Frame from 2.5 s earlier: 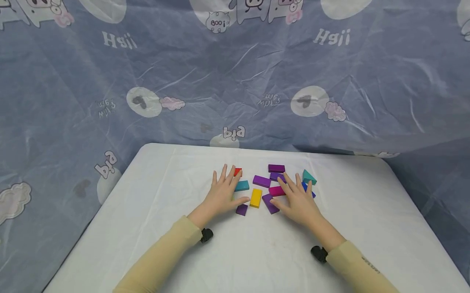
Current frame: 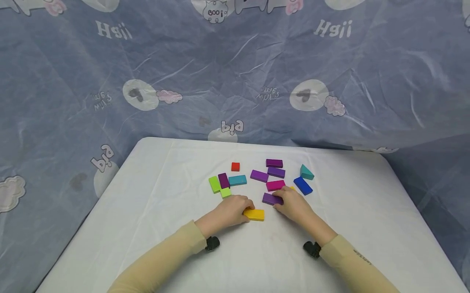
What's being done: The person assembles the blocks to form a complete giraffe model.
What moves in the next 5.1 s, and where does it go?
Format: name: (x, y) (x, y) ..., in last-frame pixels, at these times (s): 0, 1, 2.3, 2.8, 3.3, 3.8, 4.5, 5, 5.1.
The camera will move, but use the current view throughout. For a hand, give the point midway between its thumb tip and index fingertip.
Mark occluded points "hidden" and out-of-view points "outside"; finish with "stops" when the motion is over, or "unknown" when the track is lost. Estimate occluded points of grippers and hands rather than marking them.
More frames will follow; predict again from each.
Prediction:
yellow rectangular block: (254, 215) (253, 215) (254, 223) stops
purple rectangular block: (272, 199) (273, 215) (275, 224) stops
teal rectangular block: (237, 180) (237, 180) (237, 180) (237, 180) (237, 180) (238, 179) (250, 185) (254, 213) (254, 213)
left hand: (257, 215) (256, 216) (258, 225) (258, 228) (251, 203) (241, 180) (253, 187) (259, 211) (260, 213)
right hand: (279, 201) (278, 217) (280, 227) stops

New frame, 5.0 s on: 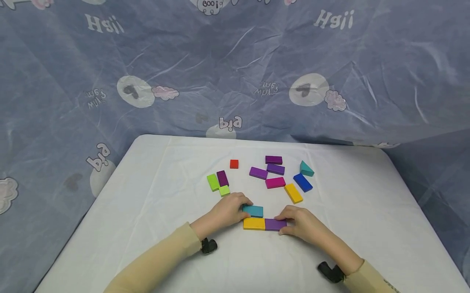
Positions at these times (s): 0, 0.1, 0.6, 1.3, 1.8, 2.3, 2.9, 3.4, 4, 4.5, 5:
yellow rectangular block: (293, 193) (293, 193) (293, 193) (293, 193) (293, 193) (294, 193) (278, 208) (274, 214) stops
left hand: (258, 210) (259, 211) (260, 222) stops
right hand: (281, 227) (280, 227) (281, 227) (280, 227) (286, 206) (300, 197) (286, 209) (279, 219) (279, 222) stops

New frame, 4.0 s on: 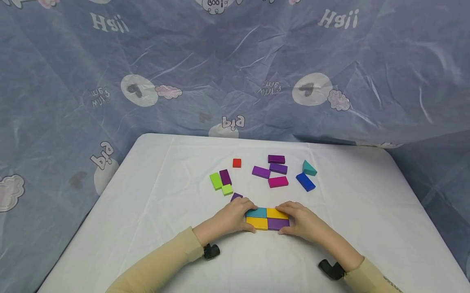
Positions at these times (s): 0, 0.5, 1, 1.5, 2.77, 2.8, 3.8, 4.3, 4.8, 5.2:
dark plum rectangular block: (225, 177) (225, 177) (225, 177) (225, 177) (229, 176) (229, 175) (247, 234) (249, 246) (249, 244) (250, 242)
left hand: (263, 221) (263, 222) (263, 222) (254, 194) (236, 177) (237, 176) (257, 236) (256, 252) (254, 249) (255, 247)

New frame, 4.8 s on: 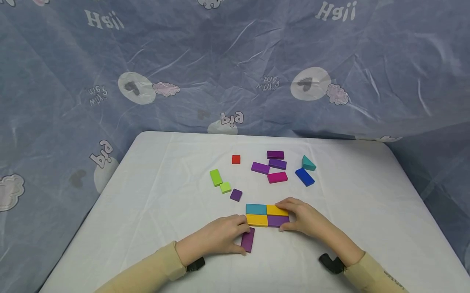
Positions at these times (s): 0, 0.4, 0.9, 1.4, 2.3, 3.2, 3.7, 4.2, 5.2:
small purple square block: (236, 195) (236, 195) (236, 195) (236, 195) (236, 197) (245, 245) (246, 262) (247, 257) (247, 256)
left hand: (253, 245) (254, 243) (253, 226) (242, 193) (244, 198) (253, 249) (253, 266) (253, 262) (252, 249)

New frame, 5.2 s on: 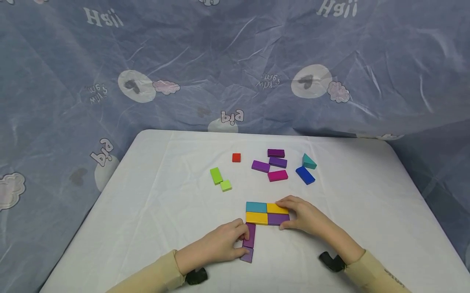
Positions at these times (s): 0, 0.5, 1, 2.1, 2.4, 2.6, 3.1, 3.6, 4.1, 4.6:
small lime green square block: (226, 186) (226, 186) (226, 186) (270, 230) (280, 250) (281, 255) stops
left hand: (252, 247) (237, 193) (235, 187) (279, 232) (288, 254) (289, 260) (287, 250) (256, 211) (258, 221) unknown

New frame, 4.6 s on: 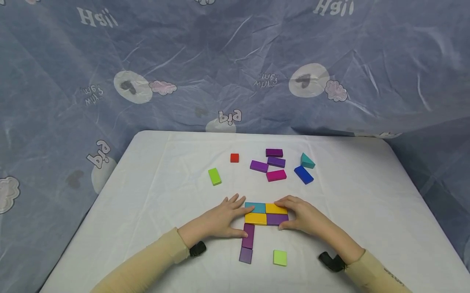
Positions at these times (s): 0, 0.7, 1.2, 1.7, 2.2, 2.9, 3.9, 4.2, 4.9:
magenta rectangular block: (276, 175) (276, 175) (275, 175) (285, 185) (303, 224) (294, 240) (286, 238) stops
right hand: (282, 215) (284, 189) (282, 175) (292, 189) (308, 228) (300, 244) (293, 243) (293, 242) (283, 261)

